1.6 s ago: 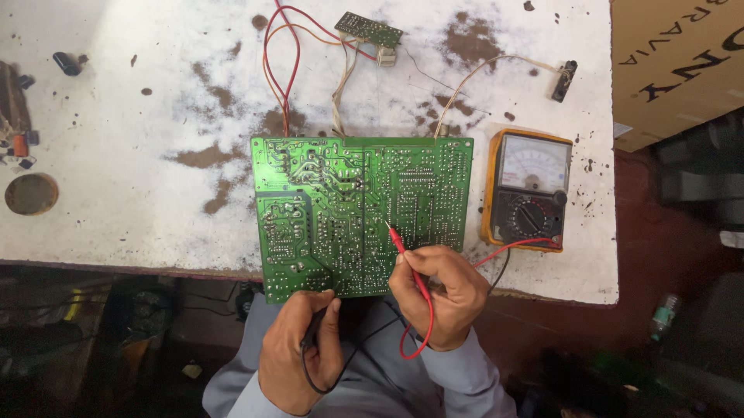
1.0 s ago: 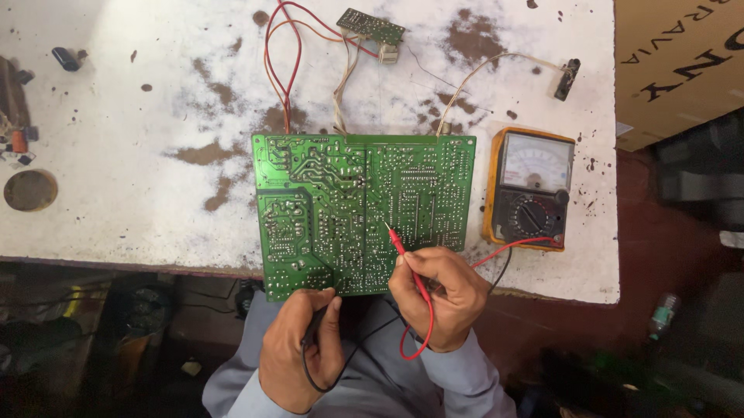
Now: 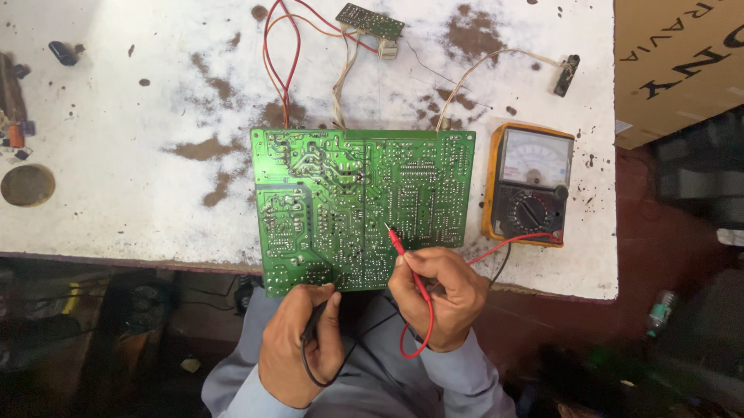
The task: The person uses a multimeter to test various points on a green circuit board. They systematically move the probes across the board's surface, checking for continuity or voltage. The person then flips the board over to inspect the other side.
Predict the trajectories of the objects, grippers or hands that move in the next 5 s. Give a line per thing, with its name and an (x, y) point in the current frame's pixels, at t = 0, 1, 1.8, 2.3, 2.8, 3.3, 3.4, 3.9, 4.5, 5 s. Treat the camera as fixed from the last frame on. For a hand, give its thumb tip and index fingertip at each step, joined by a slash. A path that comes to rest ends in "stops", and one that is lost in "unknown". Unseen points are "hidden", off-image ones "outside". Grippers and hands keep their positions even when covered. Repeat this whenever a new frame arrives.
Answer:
red multimeter probe: (406, 255) (405, 264) (404, 269) (409, 276) (403, 278) stops
right hand: (400, 258)/(411, 259) (400, 265)/(411, 266) (399, 270)/(410, 271) (406, 276)/(417, 277) (399, 279)/(410, 281) (400, 279)/(411, 283) (404, 279)/(414, 283) (401, 280)/(413, 281) (397, 274)/(406, 271) (393, 273)/(402, 272)

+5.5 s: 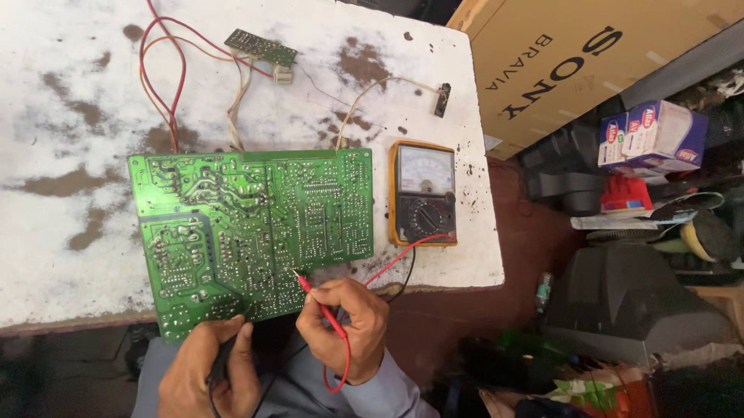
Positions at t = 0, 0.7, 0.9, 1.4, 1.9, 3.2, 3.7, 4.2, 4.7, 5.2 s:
red multimeter probe: (316, 298) (321, 297) (321, 295) (328, 296) (322, 299) (320, 299) (331, 302) (324, 299) (321, 298) (310, 303)
black multimeter probe: (221, 358) (229, 358) (228, 355) (230, 349) (231, 350) (224, 353) (230, 352) stops
right hand: (309, 296)/(320, 293) (313, 295)/(321, 292) (313, 290)/(322, 289) (319, 292)/(325, 290) (316, 293)/(323, 292) (313, 295)/(324, 293) (324, 301)/(332, 299) (318, 294)/(325, 292) (314, 293)/(322, 293) (304, 298)/(313, 297)

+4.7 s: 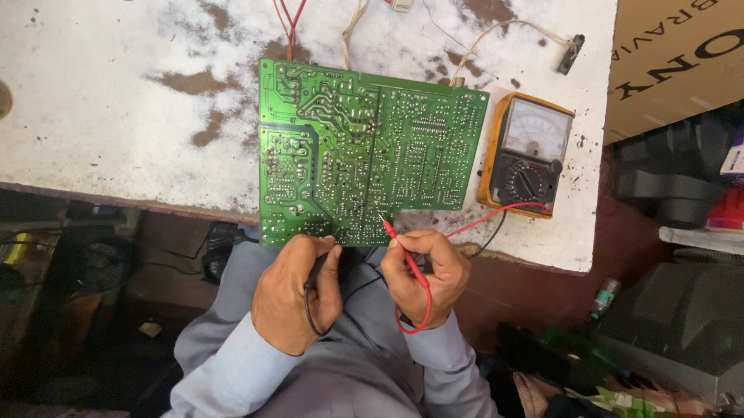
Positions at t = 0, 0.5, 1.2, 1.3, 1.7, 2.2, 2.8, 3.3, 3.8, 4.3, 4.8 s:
red multimeter probe: (401, 246) (391, 248) (388, 245) (388, 246) (387, 244) (386, 247) (386, 246) (387, 246) (387, 247) (386, 248) (396, 251)
right hand: (395, 239)/(404, 241) (385, 242)/(395, 243) (382, 240)/(392, 239) (381, 240)/(392, 239) (381, 239)/(390, 238) (380, 239)/(390, 239) (379, 241)/(389, 240) (377, 241)/(389, 240) (378, 242)/(387, 241) (378, 242)/(388, 242) (387, 248)/(397, 247)

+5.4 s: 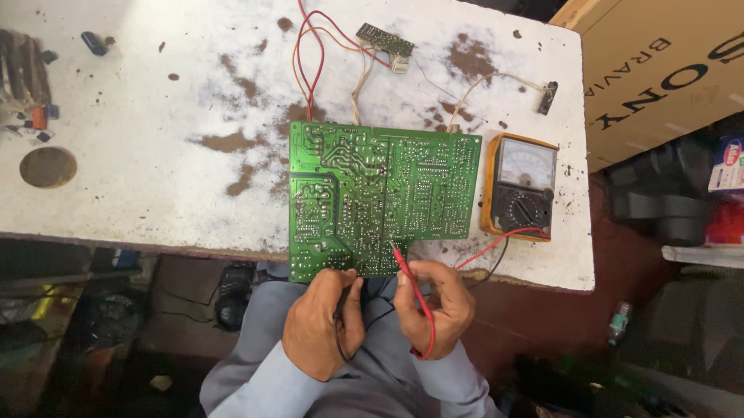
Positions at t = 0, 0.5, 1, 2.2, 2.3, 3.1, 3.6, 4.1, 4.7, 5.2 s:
red multimeter probe: (408, 273) (549, 245) (552, 211) (390, 221) (390, 215) (397, 204) (397, 220) (398, 216) (394, 211) (407, 201)
right hand: (404, 274)/(415, 262) (542, 237)/(536, 222) (519, 204)/(536, 214) (385, 224)/(390, 214) (382, 217)/(393, 205) (391, 207)/(399, 194) (394, 235)/(409, 225) (393, 221)/(405, 221) (388, 217)/(400, 214) (399, 204)/(408, 200)

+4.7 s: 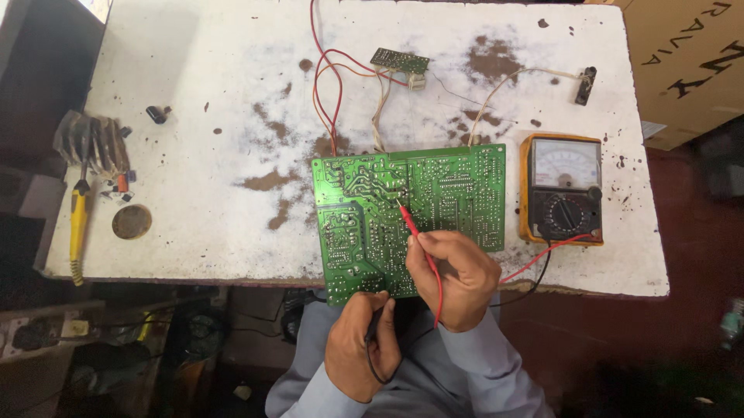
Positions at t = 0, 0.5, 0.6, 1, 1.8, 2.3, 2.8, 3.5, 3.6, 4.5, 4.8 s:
red multimeter probe: (417, 235) (429, 224) (427, 227) (414, 222) (416, 236) (417, 232) (410, 226) (417, 240) (417, 244) (411, 246) (410, 246)
right hand: (413, 240)/(423, 238) (422, 227)/(429, 223) (417, 228)/(423, 226) (410, 227)/(421, 223) (412, 242)/(423, 241) (415, 238)/(423, 237) (405, 228)/(412, 226) (416, 243)/(425, 243) (414, 249)/(421, 248) (408, 250)/(418, 250) (407, 250)/(415, 248)

